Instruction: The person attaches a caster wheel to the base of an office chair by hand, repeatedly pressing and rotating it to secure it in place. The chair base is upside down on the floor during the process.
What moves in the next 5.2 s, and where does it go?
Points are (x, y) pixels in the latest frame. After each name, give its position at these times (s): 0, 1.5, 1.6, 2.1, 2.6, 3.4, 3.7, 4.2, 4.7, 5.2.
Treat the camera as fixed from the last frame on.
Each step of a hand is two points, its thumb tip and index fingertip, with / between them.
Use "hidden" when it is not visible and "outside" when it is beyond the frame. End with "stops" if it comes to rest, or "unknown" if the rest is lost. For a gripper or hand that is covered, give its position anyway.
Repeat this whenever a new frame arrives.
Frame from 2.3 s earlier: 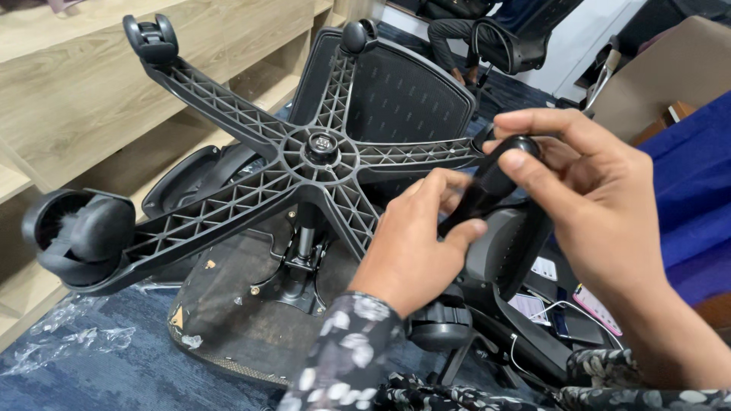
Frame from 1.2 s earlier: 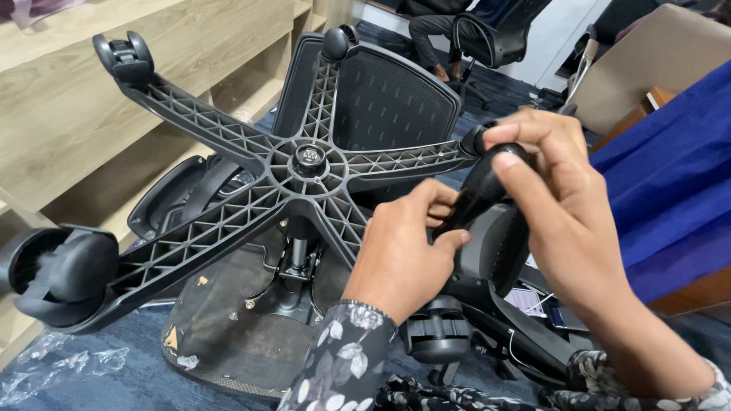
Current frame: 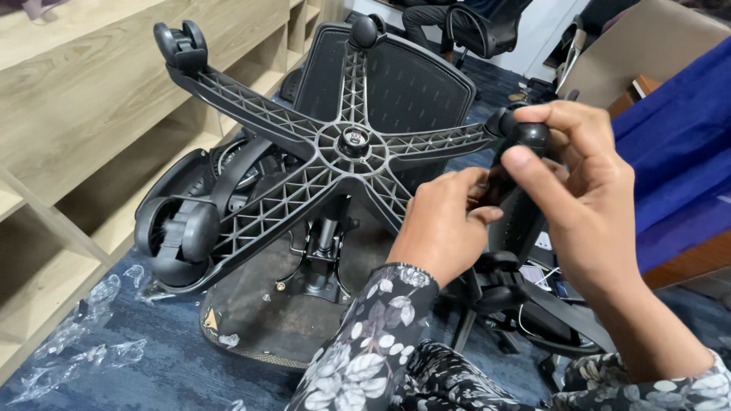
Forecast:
black-handled screwdriver: (508, 166) (536, 175) (537, 173) (521, 164) (514, 162) (526, 154) (509, 156) (513, 154) (507, 154) (513, 156)
left hand: (490, 207)/(491, 177) (528, 214)/(523, 168) (519, 211)/(529, 168) (527, 210)/(493, 189) (480, 200)/(501, 169) (496, 203)/(501, 164) (505, 208)/(494, 171) (512, 205)/(491, 164) (513, 206)/(489, 182) (494, 203)/(497, 170)
right hand: (517, 159)/(525, 123) (569, 149)/(532, 102) (573, 152)/(550, 97) (533, 144)/(553, 120) (529, 156)/(542, 114) (558, 148)/(549, 116) (532, 134)/(528, 112) (530, 129)/(517, 96) (521, 140)/(531, 105) (545, 134)/(536, 101)

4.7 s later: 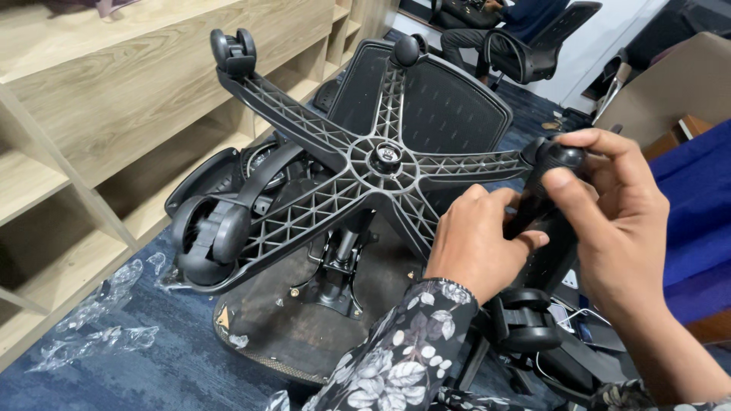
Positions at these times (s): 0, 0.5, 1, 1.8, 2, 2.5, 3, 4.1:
black-handled screwdriver: (539, 187) (545, 190) (553, 190) (567, 207) (566, 199) (568, 199) (565, 208) (574, 204)
left hand: (541, 240)/(517, 213) (521, 235)/(527, 202) (536, 236)/(536, 206) (558, 251)/(532, 224) (558, 237)/(555, 202) (551, 246)/(534, 210) (555, 254)/(535, 219) (561, 245)/(551, 220)
right hand: (556, 176)/(568, 141) (581, 172)/(574, 139) (591, 192)/(599, 156) (579, 187)/(583, 149) (590, 170)/(585, 130) (589, 168)/(572, 136) (579, 184)/(603, 157) (600, 185)/(637, 137)

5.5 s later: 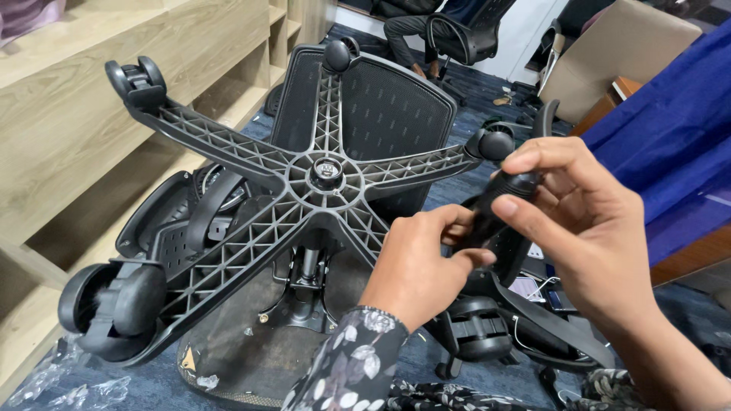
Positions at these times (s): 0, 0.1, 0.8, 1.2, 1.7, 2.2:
black-handled screwdriver: (498, 205) (492, 211) (497, 201) (486, 206) (509, 217) (506, 218)
left hand: (488, 254)/(480, 228) (499, 260)/(473, 231) (489, 241)/(487, 205) (483, 242)/(471, 212) (504, 258)/(486, 204) (508, 260)/(491, 220)
right hand: (505, 205)/(511, 165) (512, 196)/(520, 169) (527, 199)/(503, 156) (499, 194)/(499, 158) (521, 196)/(499, 145) (515, 192)/(499, 134)

